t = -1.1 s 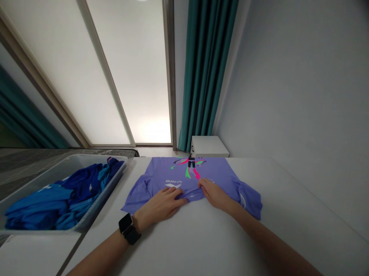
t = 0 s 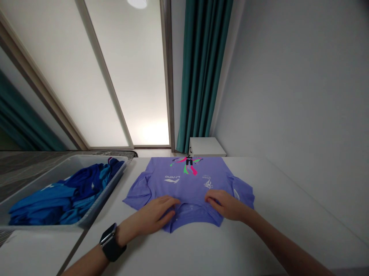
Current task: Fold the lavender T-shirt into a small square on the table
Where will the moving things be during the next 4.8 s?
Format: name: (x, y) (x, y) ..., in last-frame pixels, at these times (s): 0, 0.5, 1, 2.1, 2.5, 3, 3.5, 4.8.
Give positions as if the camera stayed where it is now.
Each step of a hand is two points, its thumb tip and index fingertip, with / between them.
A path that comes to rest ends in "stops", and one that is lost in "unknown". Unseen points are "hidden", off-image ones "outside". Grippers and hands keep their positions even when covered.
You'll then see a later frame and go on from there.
lavender T-shirt: (190, 186) (189, 186) (189, 187) (188, 187) (188, 188) (189, 189) (190, 189) (190, 199)
left hand: (174, 211)/(180, 206) (171, 205)/(176, 189) (184, 218)/(191, 199) (183, 216)/(189, 197) (180, 215)/(186, 197) (182, 219)/(186, 200) (177, 208)/(181, 191) (174, 219)/(177, 199)
right hand: (210, 198)/(207, 203) (204, 203)/(200, 190) (215, 221)/(214, 217) (219, 223)/(216, 228) (218, 207)/(207, 200) (209, 220)/(203, 202) (206, 202)/(202, 191) (193, 213)/(190, 197)

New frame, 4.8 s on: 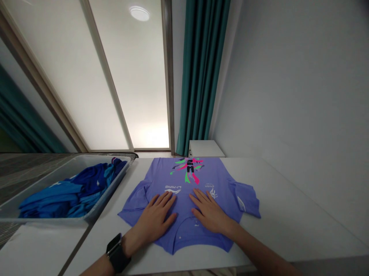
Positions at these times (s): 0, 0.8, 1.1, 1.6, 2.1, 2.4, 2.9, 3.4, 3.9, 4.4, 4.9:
left hand: (175, 214)/(178, 196) (178, 194)/(178, 182) (177, 195)/(178, 183) (168, 189)/(169, 178) (143, 183)/(147, 180) (139, 180)/(144, 178) (128, 175)/(133, 173) (126, 174)/(132, 173) (133, 177)/(138, 175) (139, 189)/(147, 181) (144, 181)/(147, 184)
right hand: (193, 209)/(190, 195) (206, 191)/(205, 180) (189, 187)/(188, 176) (185, 193)/(184, 181) (185, 193)/(185, 181) (185, 193)/(182, 182) (135, 209)/(138, 207) (134, 206)/(134, 207) (165, 184)/(163, 180) (160, 185)/(159, 185) (157, 211)/(157, 213)

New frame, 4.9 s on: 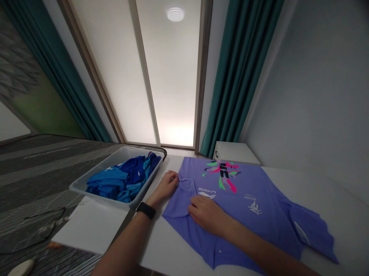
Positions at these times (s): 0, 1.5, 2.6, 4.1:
left hand: (178, 178)/(180, 181) (182, 176)/(184, 172) stops
right hand: (192, 212)/(192, 215) (212, 191)/(214, 196) (196, 170)/(196, 165) (217, 191)/(212, 187)

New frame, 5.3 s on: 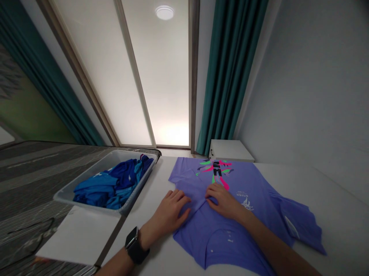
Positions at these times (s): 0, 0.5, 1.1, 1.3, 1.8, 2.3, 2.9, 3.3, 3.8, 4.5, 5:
left hand: (188, 209)/(190, 204) (173, 228)/(174, 230) (167, 226)/(169, 228) (176, 241)/(178, 240) (180, 245)/(177, 250) (173, 205)/(174, 208) (171, 176)/(172, 177) (171, 178)/(174, 175) (170, 177)/(173, 178) (170, 177)/(170, 180) (169, 179)/(168, 181)
right hand: (209, 199)/(206, 200) (207, 203)/(203, 199) (206, 272)/(201, 260) (204, 261)/(204, 263) (210, 269)/(207, 270) (212, 200)/(209, 201) (206, 190)/(207, 192) (210, 186)/(206, 181) (212, 188)/(208, 184) (192, 170)/(191, 169) (191, 169)/(188, 166)

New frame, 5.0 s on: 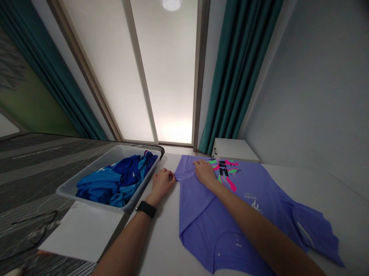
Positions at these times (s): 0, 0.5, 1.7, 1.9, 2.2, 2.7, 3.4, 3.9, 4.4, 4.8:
left hand: (173, 177)/(172, 180) (174, 172)/(177, 166) (187, 162)/(185, 156) (189, 162)/(187, 156) (186, 162)/(184, 156) (191, 162)/(189, 156) (179, 173)/(178, 166) (194, 185)/(194, 171) (198, 190)/(194, 175) (201, 192)/(200, 176)
right hand: (196, 168)/(193, 165) (200, 172)/(201, 165) unknown

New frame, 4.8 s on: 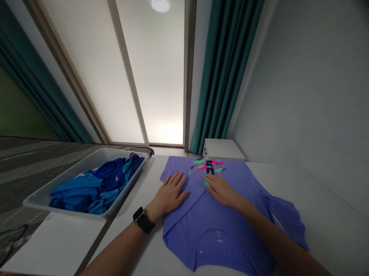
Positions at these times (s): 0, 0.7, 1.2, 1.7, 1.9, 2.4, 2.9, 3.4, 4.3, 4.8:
left hand: (187, 193)/(186, 177) (194, 200)/(196, 181) (197, 209)/(200, 189) (188, 218)/(195, 196) (168, 227)/(179, 208) (155, 251)/(167, 245) (149, 265)/(167, 252) (166, 224)/(171, 201) (195, 223)/(198, 198) (214, 248)/(220, 218)
right hand: (207, 187)/(202, 178) (226, 189)/(220, 179) (213, 203)/(209, 188) (209, 207)/(204, 192) (207, 208)/(199, 195) (186, 226)/(176, 213) (183, 238)/(174, 216) (175, 258)/(168, 222) (214, 225)/(207, 202) (229, 236)/(223, 209)

